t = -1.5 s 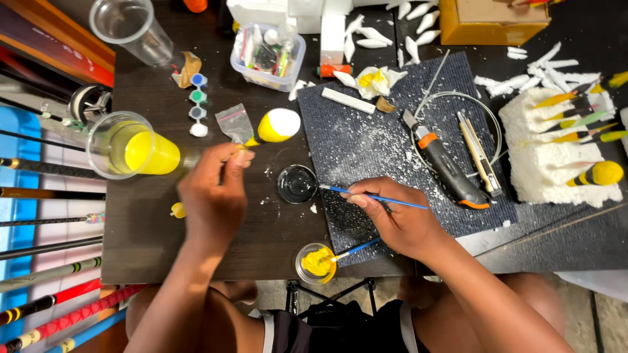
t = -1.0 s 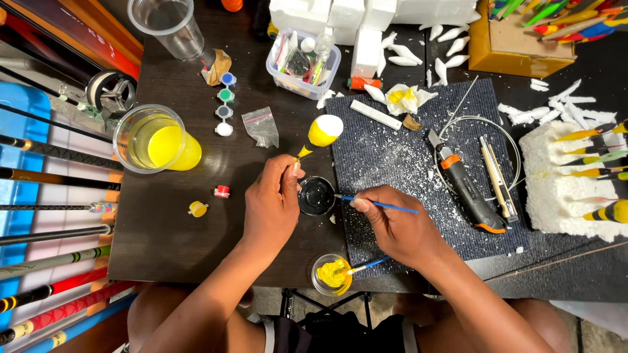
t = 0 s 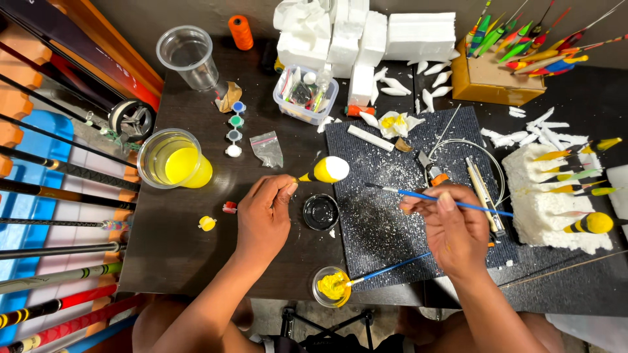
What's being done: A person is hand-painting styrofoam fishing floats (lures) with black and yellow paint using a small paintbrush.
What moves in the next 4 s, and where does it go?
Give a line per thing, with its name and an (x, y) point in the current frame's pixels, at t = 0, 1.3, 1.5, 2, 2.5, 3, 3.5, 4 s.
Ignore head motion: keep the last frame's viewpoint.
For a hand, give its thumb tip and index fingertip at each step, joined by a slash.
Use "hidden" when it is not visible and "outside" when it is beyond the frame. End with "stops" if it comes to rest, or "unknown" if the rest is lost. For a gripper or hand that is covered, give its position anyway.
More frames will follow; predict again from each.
yellow and white egg-shaped foam float: (329, 171) (341, 196) (337, 191) (340, 192) (360, 180) (421, 203) (409, 204) (409, 211)
blue paintbrush with black-tipped bristles: (439, 200) (436, 226) (437, 229) (440, 229) (463, 207) (492, 206) (484, 214) (469, 216)
left hand: (289, 184)/(294, 185) (291, 191)/(304, 190) (286, 191)/(298, 189) (293, 194)/(304, 194) (337, 203)/(341, 199) (388, 225)/(393, 219) (385, 217)/(391, 212) (385, 222)/(388, 219)
right hand: (443, 200)/(428, 195) (444, 234)/(430, 224) (443, 236)/(431, 228) (451, 236)/(436, 229) (467, 222)/(453, 206) (460, 204)/(470, 197) (450, 208)/(458, 203) (420, 227)/(445, 203)

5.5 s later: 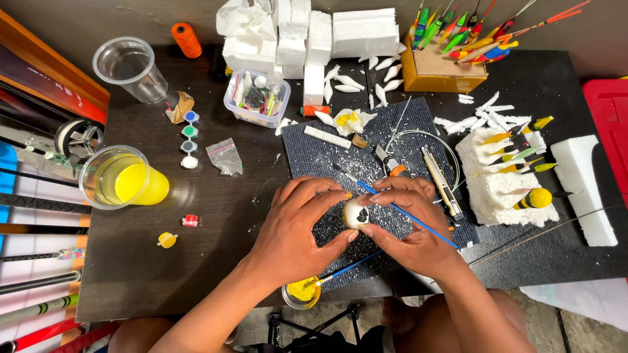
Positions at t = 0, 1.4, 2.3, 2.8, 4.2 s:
yellow and white egg-shaped foam float: (356, 214) (345, 214) (342, 219) (342, 220) (346, 228)
blue paintbrush with black-tipped bristles: (395, 206) (403, 253) (394, 265) (396, 266) (404, 261)
left hand: (353, 232)/(348, 196) (341, 230)/(338, 202) (338, 235)/(336, 204) (337, 234)/(334, 205) (341, 242)/(342, 213)
right hand: (363, 226)/(375, 200) (403, 265)/(403, 252) (390, 277)/(397, 256) (401, 297)/(395, 268) (402, 270)/(404, 251)

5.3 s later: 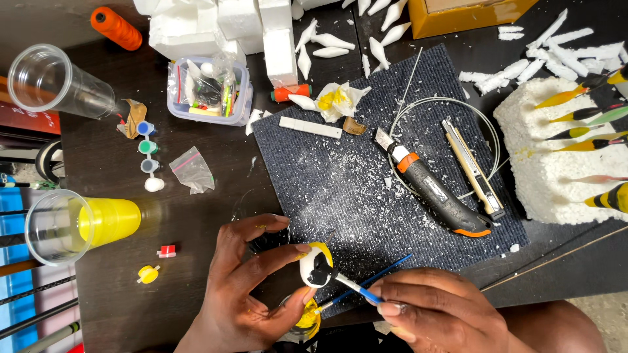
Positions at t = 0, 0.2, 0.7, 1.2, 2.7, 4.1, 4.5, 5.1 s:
yellow and white egg-shaped foam float: (316, 265) (317, 265) (314, 273) (309, 277) (312, 265) (311, 261) stops
blue paintbrush with black-tipped bristles: (394, 310) (397, 318) (395, 318) (416, 306) (401, 306) (395, 322) (394, 322) (408, 315)
left hand: (314, 284)/(304, 250) (311, 281)/(302, 246) (309, 290)/(306, 259) (308, 294)/(301, 266) (305, 285)/(296, 249) (304, 282)/(293, 246) stops
right hand: (387, 327)/(387, 302) (394, 347)/(392, 324) (417, 343)/(413, 320) (432, 326)/(425, 307) (388, 311)/(377, 288) (378, 332)/(378, 309) (382, 331)/(380, 313) (394, 332)/(390, 303)

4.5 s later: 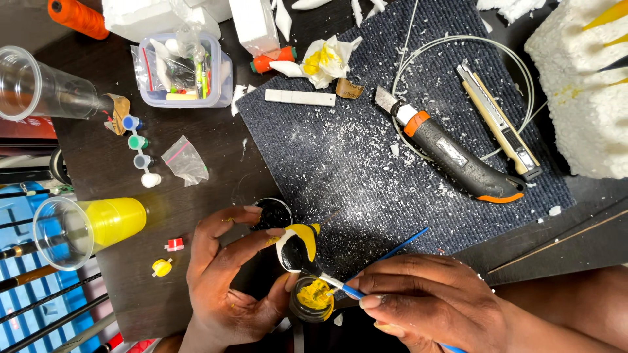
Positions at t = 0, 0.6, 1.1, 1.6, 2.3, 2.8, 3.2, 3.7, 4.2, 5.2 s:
yellow and white egg-shaped foam float: (297, 247) (297, 247) (298, 248) (298, 247) (299, 247) (299, 247) (298, 245) (299, 244) (298, 245) (295, 267)
blue paintbrush with black-tipped bristles: (391, 314) (408, 304) (399, 308) (401, 308) (399, 315) (400, 300) (399, 306) (398, 311) (450, 312) (364, 270)
right hand: (379, 323)/(373, 306) (394, 323)/(384, 293) (384, 315)/(372, 293) (385, 324)/(376, 299) (380, 318)/(374, 308) (383, 303)/(372, 284) (384, 311)/(372, 294) (380, 315)/(371, 299) (409, 318)/(384, 299) (346, 290)/(329, 268)

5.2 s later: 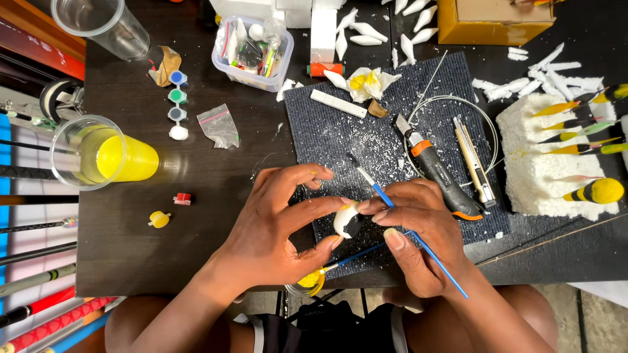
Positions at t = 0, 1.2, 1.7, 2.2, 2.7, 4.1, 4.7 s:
yellow and white egg-shaped foam float: (346, 219) (345, 203) (343, 211) (345, 221) (347, 224) (347, 222) (354, 220)
blue paintbrush with black-tipped bristles: (407, 225) (414, 246) (404, 259) (437, 270) (433, 279) (453, 272) (459, 264)
left hand: (335, 237)/(345, 205) (347, 229)/(335, 192) (343, 230)/(333, 197) (345, 241)/(339, 208) (346, 241)/(341, 211) (346, 240)/(345, 208) (352, 238)/(344, 204)
right hand: (391, 237)/(375, 223) (400, 251)/(386, 236) (399, 272)/(373, 250) (437, 279)/(411, 257) (430, 285)/(411, 269) (435, 267)/(418, 258) (445, 261)/(423, 249)

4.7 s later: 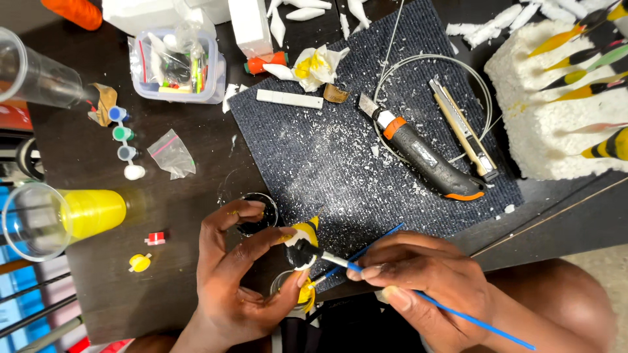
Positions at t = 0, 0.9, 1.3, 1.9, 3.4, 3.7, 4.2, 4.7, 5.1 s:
yellow and white egg-shaped foam float: (302, 245) (300, 251) (287, 257) (296, 262) (303, 257) (303, 255) (300, 253) stops
blue paintbrush with black-tipped bristles: (417, 294) (396, 312) (411, 298) (438, 280) (416, 293) (417, 295) (413, 295) (409, 299) (449, 294)
left hand: (305, 265)/(286, 230) (302, 272)/(281, 238) (290, 275)/(277, 244) (296, 284)/(294, 252) (302, 276)/(290, 246) (301, 273)/(290, 243) (298, 269)/(285, 241) (295, 264)/(281, 233) (296, 266)/(282, 234)
right hand: (398, 293)/(373, 278) (383, 309)/(360, 298) (403, 307)/(378, 296) (391, 274)/(375, 263) (373, 287)/(357, 275) (373, 291)/(358, 280) (368, 291)/(353, 278) (366, 294)/(352, 282) (391, 300)/(367, 286)

